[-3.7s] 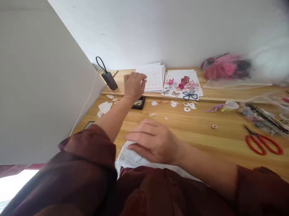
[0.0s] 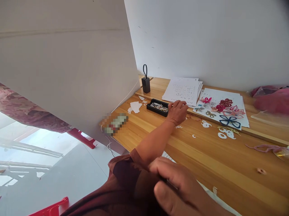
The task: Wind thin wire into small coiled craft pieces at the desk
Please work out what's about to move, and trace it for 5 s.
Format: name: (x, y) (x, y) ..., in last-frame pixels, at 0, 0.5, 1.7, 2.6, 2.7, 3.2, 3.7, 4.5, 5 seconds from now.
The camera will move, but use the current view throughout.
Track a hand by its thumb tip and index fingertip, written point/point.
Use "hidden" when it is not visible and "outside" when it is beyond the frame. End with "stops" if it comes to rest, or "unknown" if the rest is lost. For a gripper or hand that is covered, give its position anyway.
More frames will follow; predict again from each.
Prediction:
white cloth bag: (205, 190) (205, 190) (179, 177) (184, 180) (184, 179) (182, 179) (185, 180) (194, 190) (198, 183)
left hand: (186, 109)/(188, 109) (195, 122)/(203, 121) (158, 179)/(164, 163) (163, 183)/(168, 163) (163, 183)/(168, 162) (163, 182)/(168, 163) (162, 181)/(167, 162) (154, 160)/(160, 152) (249, 196)/(231, 185)
right hand: (149, 192)/(153, 192) (161, 136)/(165, 143) outside/(202, 199) (215, 210)/(206, 194) (219, 209)/(207, 193) (211, 206)/(210, 206) (228, 208)/(225, 208) unknown

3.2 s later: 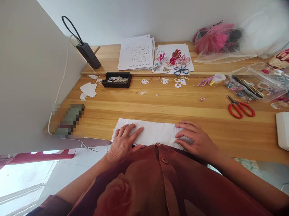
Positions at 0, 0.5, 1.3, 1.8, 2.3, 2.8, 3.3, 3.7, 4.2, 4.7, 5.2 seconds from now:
white cloth bag: (157, 133) (159, 133) (167, 135) (166, 128) stops
thin gold wire: hidden hidden hidden hidden hidden hidden hidden (153, 81) (161, 89) (163, 95) (163, 93)
left hand: (143, 144)/(142, 128) (142, 145)/(141, 128) (127, 132)/(130, 122) (195, 116)/(186, 117) (175, 106)/(176, 107) (178, 110)/(173, 112) (176, 105)/(173, 108) (164, 93)/(167, 98) (154, 84)/(159, 91) (163, 89)/(162, 95) (164, 91)/(161, 97)
right hand: (178, 139)/(177, 139) (187, 133)/(186, 134) unknown

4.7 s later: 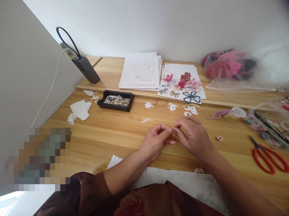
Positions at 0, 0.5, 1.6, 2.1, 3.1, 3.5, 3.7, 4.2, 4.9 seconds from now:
thin gold wire: (173, 133) (173, 130) (188, 148) (185, 142) (182, 137) (179, 137) stops
left hand: (175, 128)/(171, 132) (175, 129)/(170, 133) (185, 151)/(184, 153) (180, 144)/(182, 146) (177, 139)/(179, 140) (175, 137)/(177, 139) (175, 136)/(175, 138) (173, 137)/(175, 137) (174, 138)/(177, 138)
right hand: (176, 127)/(176, 131) (177, 126)/(179, 129) (183, 117)/(183, 117) (183, 123)/(183, 126) (182, 122)/(182, 125) (180, 129)/(182, 133) (203, 114)/(198, 119) (214, 137)/(213, 138) (229, 131)/(228, 126)

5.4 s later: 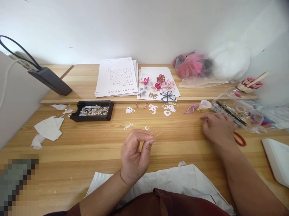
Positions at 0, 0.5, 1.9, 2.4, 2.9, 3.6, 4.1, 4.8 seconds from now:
thin gold wire: (157, 135) (161, 143) (152, 128) (155, 130) (155, 129) (149, 129) (153, 132) (147, 129)
left hand: (151, 141)/(153, 141) (158, 145)/(161, 146) (144, 127)/(144, 130) (151, 128)/(149, 131) (150, 128)/(148, 131) (147, 128)/(146, 131) (147, 128)/(146, 131) (144, 124)/(142, 127)
right hand: (206, 120)/(204, 119) (163, 136)/(155, 128) (161, 127)/(162, 128) (161, 128)/(162, 128) (162, 127)/(162, 127) (161, 133)/(158, 119) (149, 135)/(148, 127) (156, 121)/(153, 126)

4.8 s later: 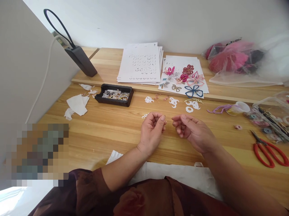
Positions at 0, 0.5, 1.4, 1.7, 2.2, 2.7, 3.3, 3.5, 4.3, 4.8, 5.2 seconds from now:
thin gold wire: (168, 121) (174, 126) (168, 129) (161, 122) (159, 120) (160, 120) (161, 121) (161, 121) (170, 123) stops
small white paper crescent: hidden hidden hidden (165, 121) (165, 122) (166, 122) (167, 123) (167, 124) (171, 123) (174, 122) (172, 124)
left hand: (167, 116)/(163, 119) (171, 126)/(172, 121) (170, 124)/(171, 124) (163, 120)/(161, 114) (162, 119)/(159, 114) (162, 119)/(160, 115) (163, 120)/(162, 116) (163, 120)/(162, 115) (171, 124)/(169, 125) (169, 120)/(167, 121) (171, 120)/(170, 121)
right hand: (180, 114)/(174, 120) (188, 113)/(174, 113) (174, 125)/(175, 124) (174, 121)/(172, 119) (167, 123)/(168, 124) (169, 122)/(169, 120) (170, 122)/(170, 123) (172, 123)/(171, 125) (172, 123)/(173, 125) (174, 122)/(177, 125) (172, 123)/(174, 126)

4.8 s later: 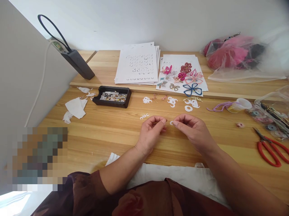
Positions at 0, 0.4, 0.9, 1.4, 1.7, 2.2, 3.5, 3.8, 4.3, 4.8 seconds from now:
left hand: (167, 120)/(166, 122) (169, 120)/(169, 121) (172, 122)/(169, 124) (170, 120)/(169, 123) (169, 120)/(168, 120) (171, 122)/(168, 126) (170, 122)/(168, 122) (172, 123)/(170, 124) stops
right hand: (172, 122)/(175, 124) (170, 123)/(173, 126) (171, 122)/(173, 124) (171, 121)/(173, 123) (170, 123)/(172, 124) (171, 123)/(171, 124) (172, 124)/(173, 125) (172, 124)/(172, 125) (172, 124)/(171, 116) (171, 123)/(171, 124)

